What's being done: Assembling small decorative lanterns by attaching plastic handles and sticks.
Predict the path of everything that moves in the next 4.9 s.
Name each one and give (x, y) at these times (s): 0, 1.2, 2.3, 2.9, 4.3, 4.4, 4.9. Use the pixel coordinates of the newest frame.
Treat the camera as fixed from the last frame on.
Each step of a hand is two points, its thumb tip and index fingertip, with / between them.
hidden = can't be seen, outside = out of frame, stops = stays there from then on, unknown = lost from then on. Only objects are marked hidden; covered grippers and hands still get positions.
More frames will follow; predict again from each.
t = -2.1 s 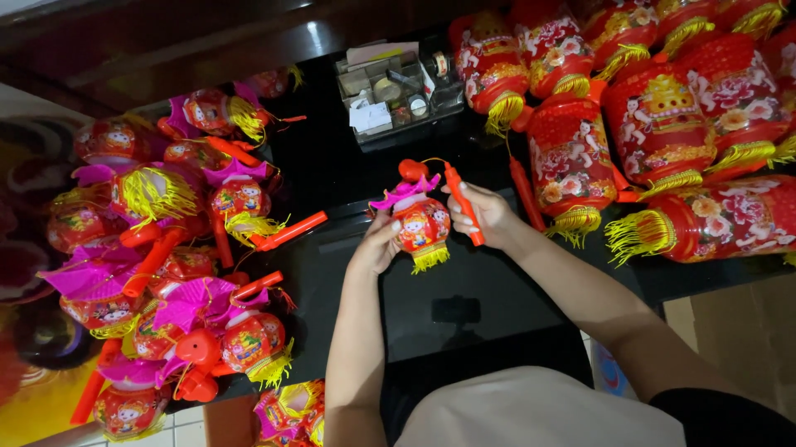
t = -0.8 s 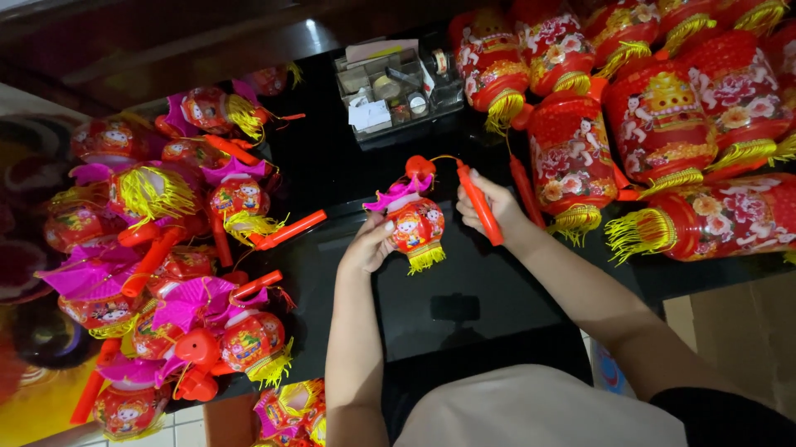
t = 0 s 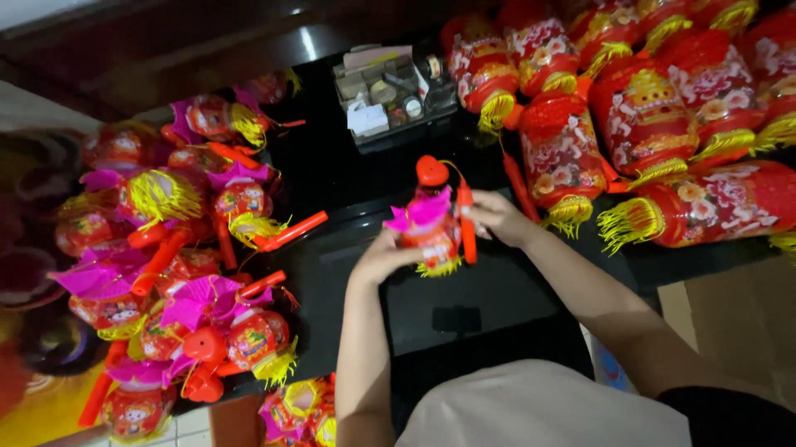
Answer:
small red lantern with magenta top: (429, 233) (424, 243) (352, 224) stops
red plastic handle tube: (468, 223) (483, 238) (461, 217) (445, 210) (451, 200) stops
left hand: (436, 252)/(436, 224) (445, 278)/(411, 232) (446, 199)/(451, 186) (427, 200)/(429, 181) (421, 193)/(424, 182) stops
right hand: (462, 211)/(457, 213) (484, 225)/(474, 218) (456, 205)/(439, 198) (461, 216)/(445, 217) (469, 203)/(473, 200) (466, 203)/(471, 193) (463, 206)/(470, 195)

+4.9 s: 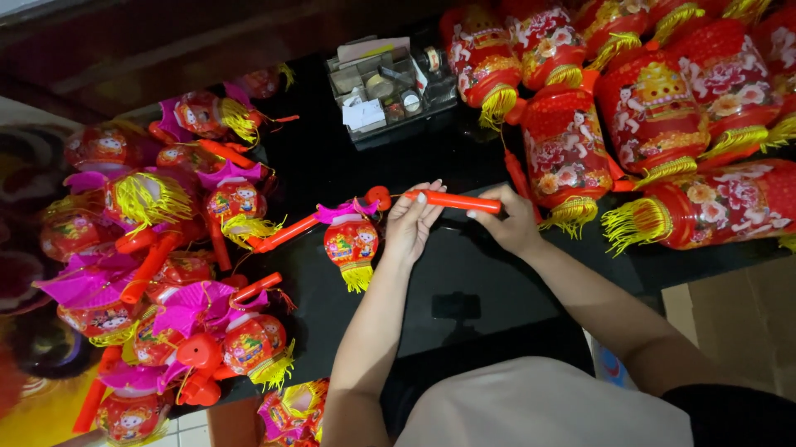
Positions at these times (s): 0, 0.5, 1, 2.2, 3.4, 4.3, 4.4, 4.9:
red plastic handle tube: (458, 202) (457, 205) (452, 230) (460, 187) (462, 188) (437, 210) (438, 210) (450, 218)
blue and white battery: hidden hidden hidden (424, 213) (435, 196) (417, 179) stops
blue and white battery: hidden hidden hidden (436, 213) (441, 174) (459, 175) stops
left hand: (425, 195)/(429, 184) (423, 192)/(425, 188) (408, 192)/(421, 197) (406, 191)/(422, 178) (424, 192)/(437, 189) (404, 194)/(413, 188) (407, 194)/(415, 188) (414, 195)/(420, 184)
right hand: (470, 209)/(477, 198) (466, 211)/(469, 201) (456, 242)/(454, 231) (439, 200)/(443, 177) (450, 186)/(453, 166) (446, 222)/(448, 227) (448, 222)/(449, 227) (453, 216)/(456, 224)

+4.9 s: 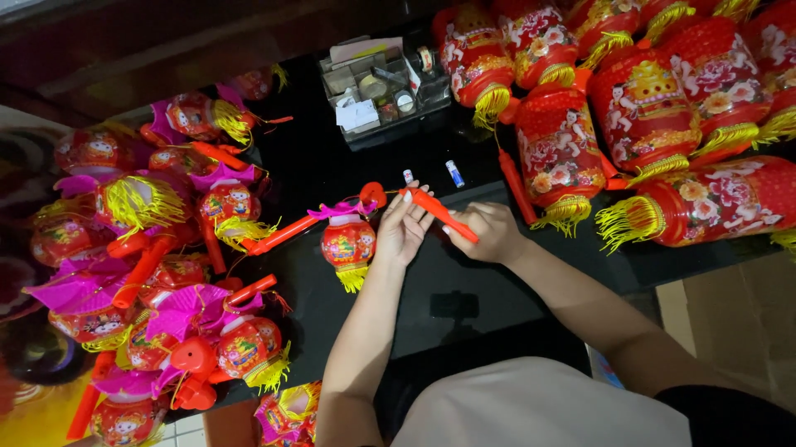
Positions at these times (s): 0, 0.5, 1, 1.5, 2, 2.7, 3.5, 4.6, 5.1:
red plastic handle tube: (445, 217) (447, 212) (444, 211) (445, 217) (441, 212) (451, 222) (449, 219) (450, 221) (459, 228)
left hand: (409, 194)/(415, 183) (414, 200)/(412, 184) (414, 201)/(410, 183) (422, 205)/(417, 180) (425, 205)/(419, 184) (427, 207)/(424, 188) (431, 206)/(425, 186) (432, 209)/(427, 192) (434, 211)/(432, 191)
right hand: (448, 215)/(451, 223) (451, 221)/(452, 209) (448, 196)/(465, 239) (448, 208)/(440, 225) (448, 219)/(444, 211) (448, 211)/(438, 226) (441, 228)/(442, 208) (449, 207)/(443, 227) (449, 203)/(442, 229)

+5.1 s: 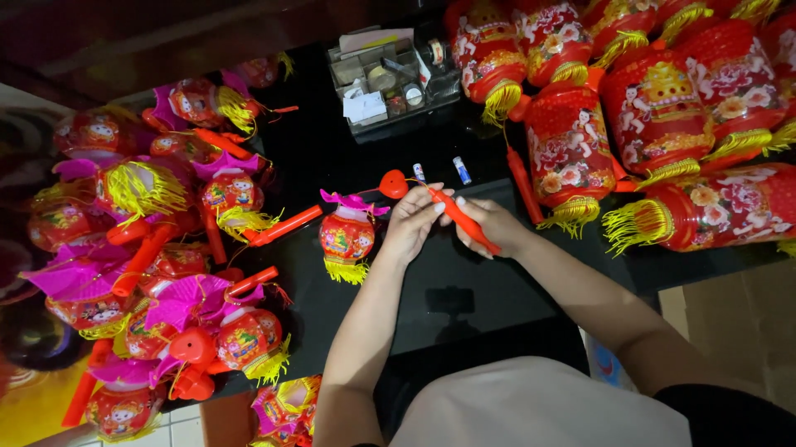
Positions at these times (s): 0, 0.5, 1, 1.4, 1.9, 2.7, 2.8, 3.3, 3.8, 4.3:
small red lantern with magenta top: (347, 232) (347, 232) (347, 232) (358, 224) (400, 220) (422, 233) (421, 233) (415, 226) (428, 237) (429, 245)
red plastic handle tube: (466, 223) (459, 217) (466, 204) (468, 208) (483, 201) (462, 228) (462, 229) (462, 222) (459, 217) (458, 212)
left hand: (442, 206)/(440, 184) (441, 203)/(433, 180) (451, 223)/(441, 197) (386, 233)/(332, 201) (376, 217)/(393, 211) (405, 242)/(410, 213) (405, 243)/(409, 215) (436, 268)/(418, 226) (440, 272)/(402, 206) (441, 275)/(399, 214)
right hand: (458, 198)/(449, 223) (456, 210)/(445, 204) (466, 201)/(456, 201) (466, 201)/(455, 210) (482, 185)/(464, 197) (452, 212)/(440, 211) (452, 213)/(441, 211) (451, 229)/(457, 230) (463, 242)/(449, 219) (464, 259)/(454, 237)

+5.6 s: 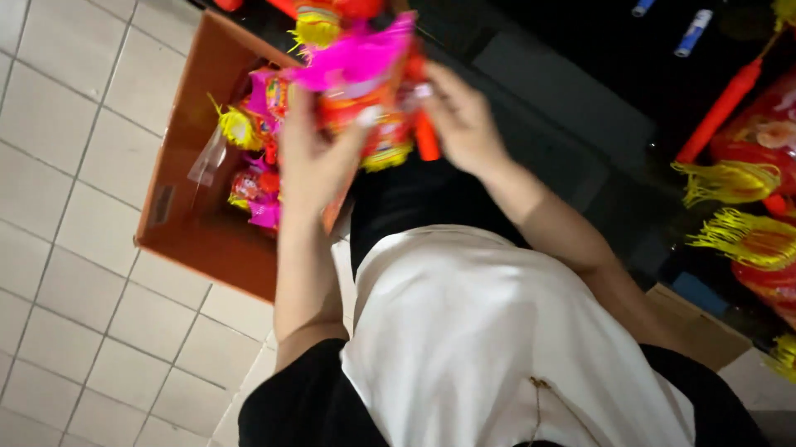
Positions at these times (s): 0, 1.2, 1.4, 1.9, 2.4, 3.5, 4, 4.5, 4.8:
small red lantern with magenta top: (363, 106) (299, 188) stops
red plastic handle tube: (423, 122) (325, 193) stops
small red lantern with magenta top: hidden outside outside outside outside (567, 87) (567, 125) (553, 54) (573, 73)
left hand: (375, 111)/(342, 68) (560, 161)/(559, 138) (726, 80)/(729, 38) outside (601, 14)/outside (525, 87)/(588, 61) (536, 97)/(597, 103) (537, 62)/(593, 82) (551, 24)/(607, 55)
right hand: (423, 92)/(414, 65) outside outside outside (664, 44)/outside (580, 79)/(603, 47) (596, 98)/(581, 37) (654, 45)/(652, 27) (652, 73)/(643, 30)

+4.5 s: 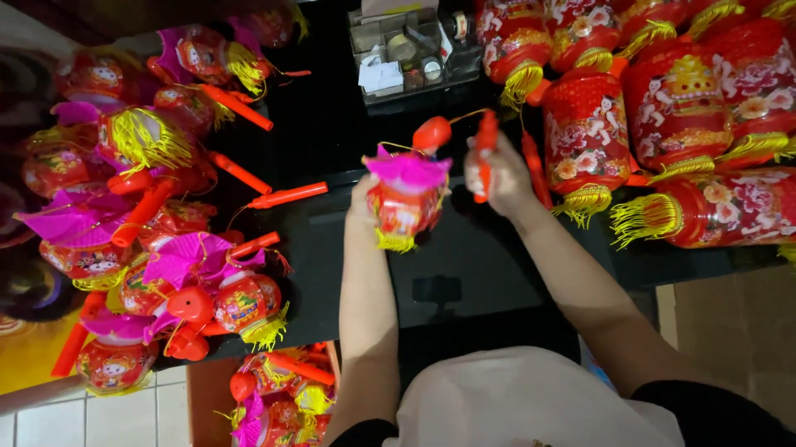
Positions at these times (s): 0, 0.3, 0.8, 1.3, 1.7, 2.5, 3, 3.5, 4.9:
small red lantern with magenta top: (405, 201) (424, 207) (411, 191) (422, 186) (427, 188) (420, 189) (425, 197) (426, 197) (448, 196)
left hand: (403, 206)/(454, 196) (396, 183)/(450, 178) (375, 162)/(427, 164) (394, 174)/(420, 164) (412, 183)/(422, 163) (402, 197)/(409, 164) (406, 206)/(416, 171) (408, 207)/(418, 170) (458, 241)/(435, 161)
right hand: (481, 154)/(474, 143) (489, 172)/(469, 147) (495, 155)/(460, 168) (481, 160)/(463, 162) (477, 163)/(462, 164) (485, 168)/(463, 163) (478, 179)/(459, 165) (472, 180)/(457, 166) (480, 206)/(485, 175)

